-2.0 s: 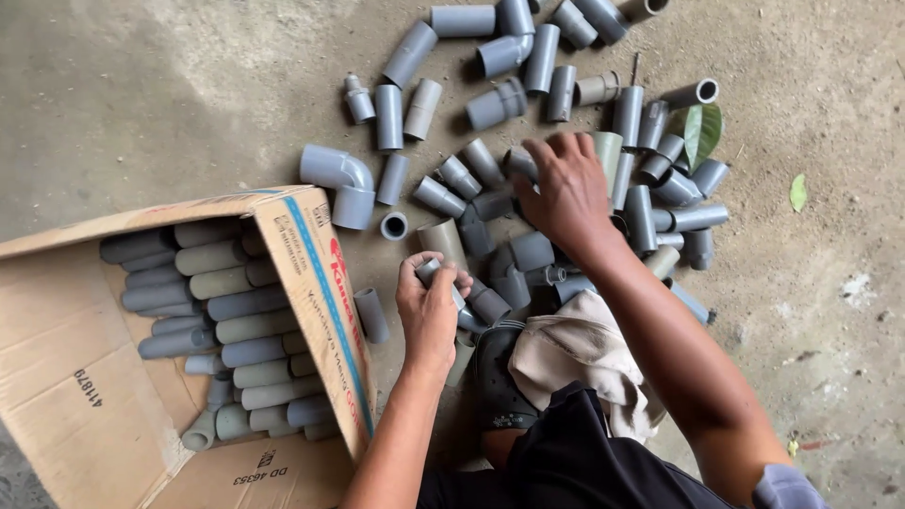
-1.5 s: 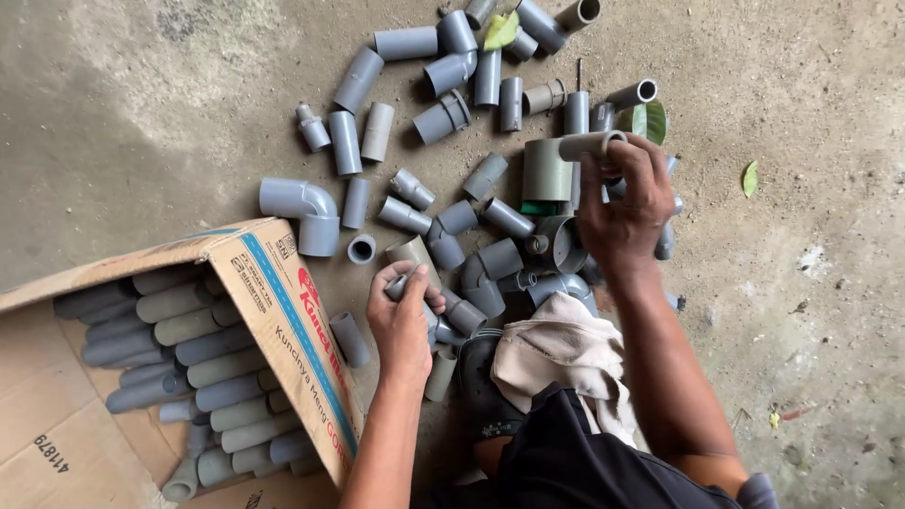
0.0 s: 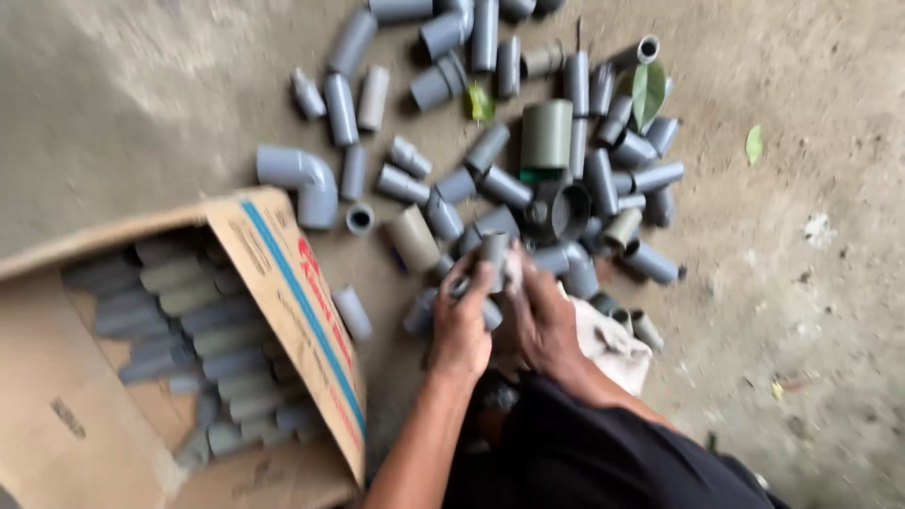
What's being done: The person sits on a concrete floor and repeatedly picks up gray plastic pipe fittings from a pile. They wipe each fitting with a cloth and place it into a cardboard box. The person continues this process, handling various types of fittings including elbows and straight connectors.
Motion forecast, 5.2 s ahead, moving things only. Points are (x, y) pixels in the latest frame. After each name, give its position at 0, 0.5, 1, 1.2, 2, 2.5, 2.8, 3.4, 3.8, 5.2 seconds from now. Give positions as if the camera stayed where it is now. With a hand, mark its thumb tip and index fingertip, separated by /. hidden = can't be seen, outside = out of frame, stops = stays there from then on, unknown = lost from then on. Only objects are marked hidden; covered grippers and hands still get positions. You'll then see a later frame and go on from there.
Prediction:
beige wiping cloth: (594, 339) (556, 269) (555, 281) (545, 292) (533, 306) (548, 306) (542, 317) (561, 275) (554, 267) (480, 333)
greenish-gray pipe piece: (491, 262) (499, 264) (499, 283) (328, 327) hidden hidden hidden hidden hidden hidden
left hand: (494, 264)/(490, 251) (495, 262)/(485, 248) (499, 287)/(487, 253) (338, 343)/(317, 273) (184, 333)/(156, 289) (51, 312)/(36, 295) (333, 177)/(328, 156) (491, 216)/(498, 209) (535, 228)/(533, 232) (199, 349)/(207, 339)
right hand: (542, 286)/(537, 279) (557, 254)/(562, 236) (573, 250)/(560, 241) (585, 243)/(573, 233) (580, 248)/(565, 236) (557, 250)/(569, 215) (501, 236)/(517, 190) (535, 259)/(539, 254) (555, 216)/(550, 237) (24, 317)/(113, 281)

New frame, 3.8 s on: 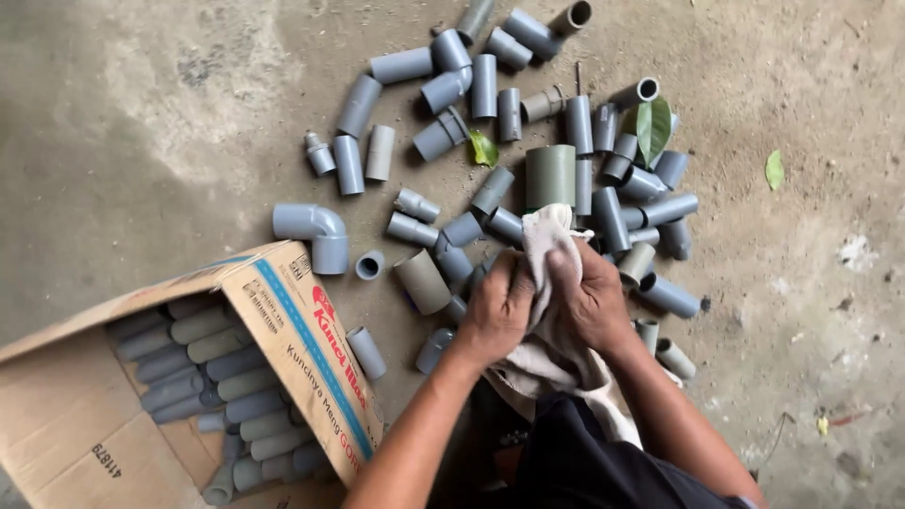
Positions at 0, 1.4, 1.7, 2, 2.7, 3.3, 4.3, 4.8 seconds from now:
beige wiping cloth: (559, 311) (485, 381) (485, 381) (485, 381) (485, 381) (485, 381) (515, 369) (545, 379)
left hand: (532, 277)/(533, 279) (225, 396)/(234, 387) (221, 396)/(232, 392) (175, 423)/(197, 398) (209, 385)/(175, 352) (195, 338)/(182, 310) (146, 367)/(131, 342) (439, 328)/(445, 306)
right hand: (555, 262)/(552, 282) (71, 379)/(148, 338) (27, 382)/(133, 345) outside/(37, 383) (498, 335)/(481, 310) (256, 453)/(219, 429) (507, 331)/(500, 311) (583, 457)/(555, 427)

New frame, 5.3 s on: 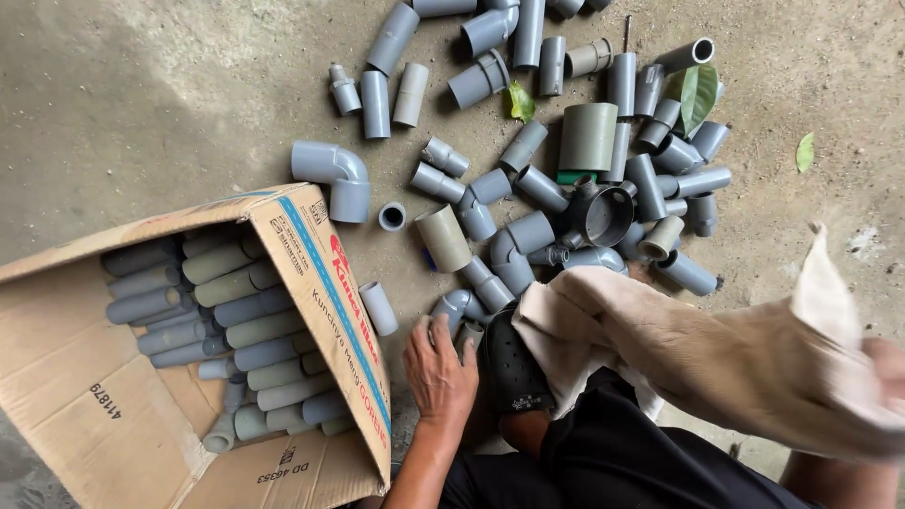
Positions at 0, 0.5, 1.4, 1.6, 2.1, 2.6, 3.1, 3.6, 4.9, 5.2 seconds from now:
beige wiping cloth: (693, 346) (614, 326) (612, 373) (584, 369) (594, 354) (576, 328) (569, 356) (548, 367) (556, 342) (553, 331)
blue-gray straight pipe piece: (700, 182) (700, 182) (700, 182) (686, 188) (649, 272) (584, 306) (520, 339) (497, 326) (482, 283) (487, 302)
blue-gray straight connector: hidden hidden hidden hidden hidden hidden hidden hidden (514, 271) (495, 273)
left hand: (467, 339)/(446, 316) (450, 331)/(439, 301) (575, 372)/(575, 345) (537, 378)/(543, 364) (547, 341)/(562, 329) (530, 323)/(533, 324) (538, 322)/(533, 329) (503, 331)/(505, 315) (526, 268)/(507, 263) (526, 272)/(508, 263)
right hand: (789, 386)/(787, 345) (622, 409)/(598, 396) (740, 225)/(742, 200) (699, 208)/(709, 176) (655, 291)/(647, 268) (542, 362)/(547, 349) (529, 367)/(527, 315) (545, 384)/(540, 378) (553, 254)/(520, 258) (538, 277)/(527, 277)

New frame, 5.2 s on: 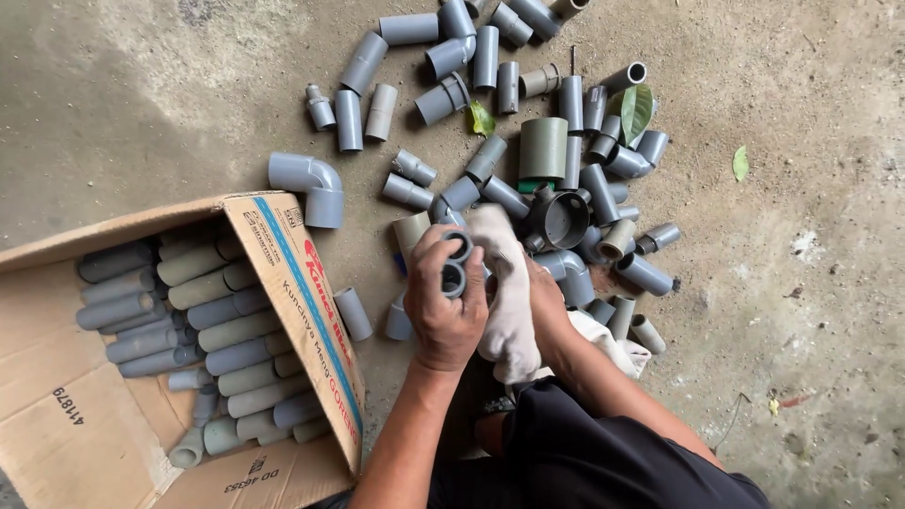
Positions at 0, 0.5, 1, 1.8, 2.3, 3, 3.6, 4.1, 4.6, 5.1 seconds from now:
beige wiping cloth: (512, 304) (542, 327) (542, 327) (524, 280) (558, 251) (546, 266) (541, 293) (536, 276) (535, 294) (527, 314)
blue-gray straight pipe piece: (451, 280) (438, 283) (468, 270) (385, 208) hidden hidden (453, 263) (452, 267) (461, 275) (326, 313)
blue-gray straight connector: (455, 247) (462, 263) (503, 276) (405, 188) hidden hidden (490, 274) (479, 296) (488, 308) (408, 351)
gray straight pipe piece: (573, 161) (560, 151) (508, 230) (455, 130) (439, 132) (483, 195) (481, 229) (482, 253) (483, 261) (413, 273)
left hand: (484, 247)/(466, 237) (458, 242)/(443, 228) (513, 262)/(486, 192) (417, 200)/(401, 169) (440, 183)/(469, 149) (502, 218)/(508, 200) (506, 233)/(483, 215) (498, 272)/(483, 252) (498, 284)/(488, 266) (429, 319)/(425, 280)
right hand: (503, 267)/(493, 269) (559, 158)/(575, 154) (522, 245)/(528, 231) (549, 273)/(517, 244) (592, 224)/(574, 207) (537, 220)/(534, 219) (530, 224)/(525, 242) (511, 227)/(511, 227) (520, 248)/(509, 237) (445, 317)/(427, 256)

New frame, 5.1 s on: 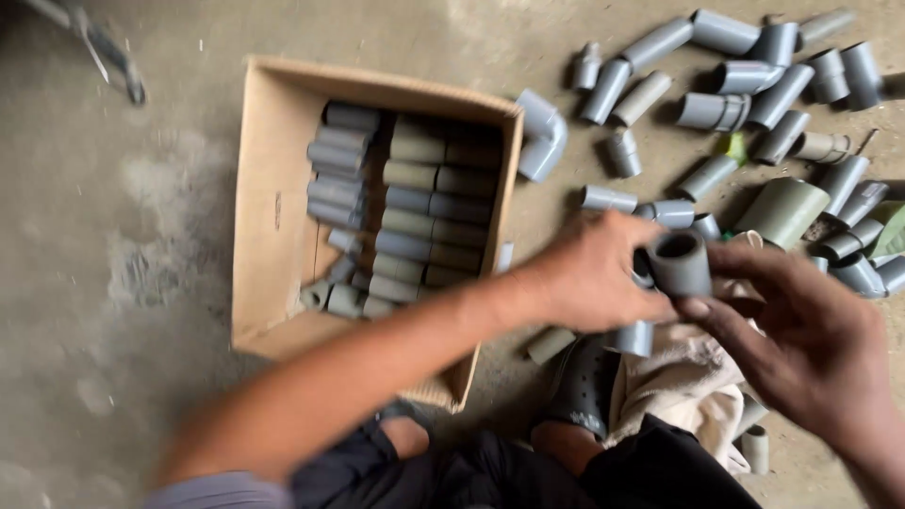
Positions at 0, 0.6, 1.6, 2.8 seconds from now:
blue-gray straight pipe piece: (529, 255) (367, 214) (378, 190) (451, 169)
blue-gray straight connector: (635, 332) (346, 247) (371, 204) (448, 201)
gray straight pipe piece: (682, 266) (435, 165) (439, 139) (453, 135)
left hand: (686, 316)/(685, 278) (352, 178)/(356, 166) (350, 136)/(373, 156) (415, 172)/(428, 149)
right hand: (688, 323)/(702, 258) (441, 179)/(440, 142) (454, 180)/(446, 183) (673, 324)/(681, 313)

